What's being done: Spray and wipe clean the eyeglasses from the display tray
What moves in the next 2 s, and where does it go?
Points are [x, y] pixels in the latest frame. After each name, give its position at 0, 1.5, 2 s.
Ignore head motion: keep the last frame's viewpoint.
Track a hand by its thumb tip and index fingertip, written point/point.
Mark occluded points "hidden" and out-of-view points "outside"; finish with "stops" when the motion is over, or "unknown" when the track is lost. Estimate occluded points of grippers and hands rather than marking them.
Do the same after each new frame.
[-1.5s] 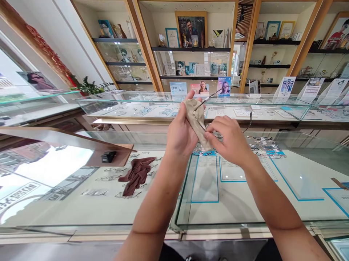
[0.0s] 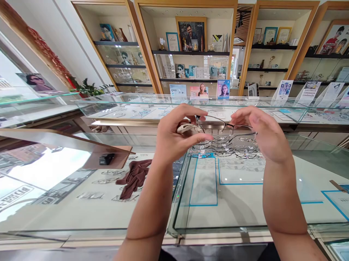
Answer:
beige cleaning cloth: [187, 128] [178, 122] [184, 122]
black half-rim eyeglasses: [226, 127] [218, 106] [218, 106]
left hand: [216, 137]/[208, 117] [207, 117]/[189, 101] [207, 117]/[191, 101]
right hand: [246, 115]/[233, 121] [235, 117]/[240, 97] [235, 114]/[239, 99]

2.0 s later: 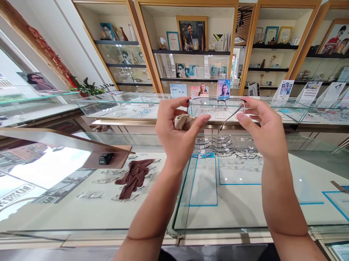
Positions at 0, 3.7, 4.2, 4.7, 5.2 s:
beige cleaning cloth: [184, 122] [177, 119] [178, 120] [181, 123] [179, 118]
left hand: [207, 117]/[191, 100] [206, 120]/[188, 99] [206, 118]/[187, 100] [207, 119]/[191, 102] [204, 115]/[191, 93]

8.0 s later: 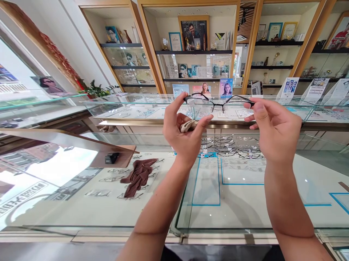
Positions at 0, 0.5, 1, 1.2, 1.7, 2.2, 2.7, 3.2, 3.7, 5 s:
beige cleaning cloth: [188, 127] [189, 127] [191, 125] [189, 127] [192, 128] [204, 148] [206, 155] [205, 150] [203, 154] [204, 143]
black half-rim eyeglasses: [219, 105] [219, 106] [222, 106] [222, 107] [222, 109] [224, 107] [224, 120] [241, 122] [246, 138] hidden
left hand: [207, 115]/[185, 94] [209, 116]/[186, 94] [214, 115]/[191, 93] [216, 116]/[191, 95] [219, 117]/[193, 99] [206, 106]/[214, 110] [223, 112]/[226, 127] [218, 157]/[209, 162] [210, 159]/[201, 163] [214, 147]/[209, 152]
right hand: [255, 102]/[248, 99] [257, 102]/[243, 104] [260, 101]/[243, 105] [257, 100]/[242, 106] [249, 101]/[243, 116] [229, 121]/[228, 105] [220, 125]/[220, 118] [241, 129]/[244, 130] [247, 139]/[247, 141] [245, 126]/[240, 126]

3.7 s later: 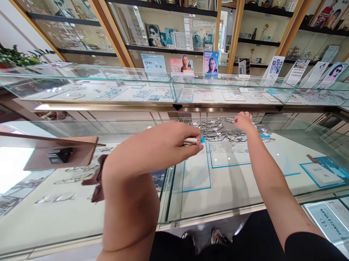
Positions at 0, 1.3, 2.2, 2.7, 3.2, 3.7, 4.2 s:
beige cleaning cloth: [190, 141] [191, 128] [181, 126] [176, 132] [171, 124] [174, 126] [206, 120]
thin round metal-frame eyeglasses: hidden [229, 105] [203, 98] [204, 119] [200, 122] [216, 102] [230, 85]
left hand: [199, 146]/[188, 152] [202, 133]/[198, 139] [206, 103]/[201, 110] [203, 115]/[199, 121] [182, 96]/[178, 99] [191, 98]/[190, 104] [222, 119]/[222, 114]
right hand: [235, 122]/[234, 124] [233, 108]/[228, 108] [214, 108]/[198, 101] [213, 116]/[200, 122] [213, 121]/[216, 130] [220, 98]/[225, 107] [234, 83]/[228, 91]

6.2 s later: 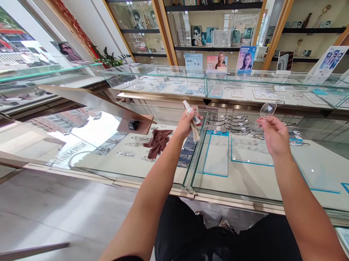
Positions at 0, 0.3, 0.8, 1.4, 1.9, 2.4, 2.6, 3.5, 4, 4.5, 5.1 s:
beige cleaning cloth: [195, 129] [208, 146] [207, 152] [207, 155] [199, 138] [186, 123] [185, 122] [199, 146] [209, 161] [213, 150] [220, 134]
thin round metal-frame eyeglasses: [266, 115] [255, 119] [238, 140] [237, 131] [243, 129] [243, 129] [245, 127] [252, 119] [253, 119] [250, 121] [242, 127]
small white spray bottle: [190, 111] [207, 125] [211, 133] [220, 143] [202, 118] [188, 119] stops
dark brown cloth: [158, 142] [158, 142] [158, 142] [158, 142] [158, 142] [158, 142] [158, 142] [200, 157] [209, 162] [166, 156] [166, 153]
left hand: [197, 108]/[195, 112] [200, 106]/[209, 125] [205, 117]/[210, 142] [226, 134]/[216, 152] [205, 117]/[206, 120] [193, 122]/[190, 124] [193, 123]/[189, 124] [200, 149]/[203, 142] [208, 161]/[213, 154] [177, 135]/[176, 130] [223, 123]/[220, 126]
right hand: [260, 120]/[261, 122] [250, 124]/[251, 128] [234, 134]/[234, 138] [236, 134]/[235, 139] [244, 128]/[242, 131] [245, 127]/[243, 129] [246, 126]/[244, 128] [251, 120]/[250, 124] [251, 120]/[250, 125] [248, 121]/[247, 125] [243, 128]/[241, 132]

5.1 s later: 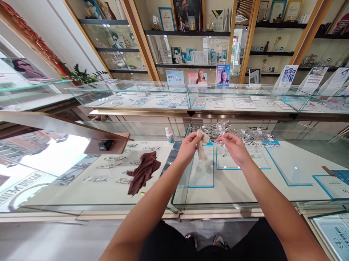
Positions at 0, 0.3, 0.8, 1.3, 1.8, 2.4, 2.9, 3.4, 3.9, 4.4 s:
beige cleaning cloth: [202, 144] [209, 148] [217, 156] [217, 157] [216, 156] [212, 150] [212, 152] [216, 151] [213, 151] [214, 155]
thin round metal-frame eyeglasses: [221, 135] [220, 135] [220, 136] [219, 143] [218, 143] [216, 143] [215, 144] [216, 145] [217, 145] [215, 148]
left hand: [204, 132]/[202, 135] [208, 137]/[208, 140] [217, 144]/[218, 147] [220, 149]/[220, 149] [223, 151]/[221, 154] [222, 149]/[220, 147] [213, 144]/[215, 149] [219, 148]/[221, 152] [222, 151]/[218, 152] [215, 144]/[215, 153]
right hand: [221, 136]/[221, 140] [219, 137]/[219, 141] [218, 137]/[219, 141] [218, 139]/[218, 143] [218, 140]/[219, 143] [217, 140]/[216, 144] [215, 143]/[211, 145] [219, 139]/[217, 141] [217, 140]/[214, 142] [215, 142]/[214, 143]

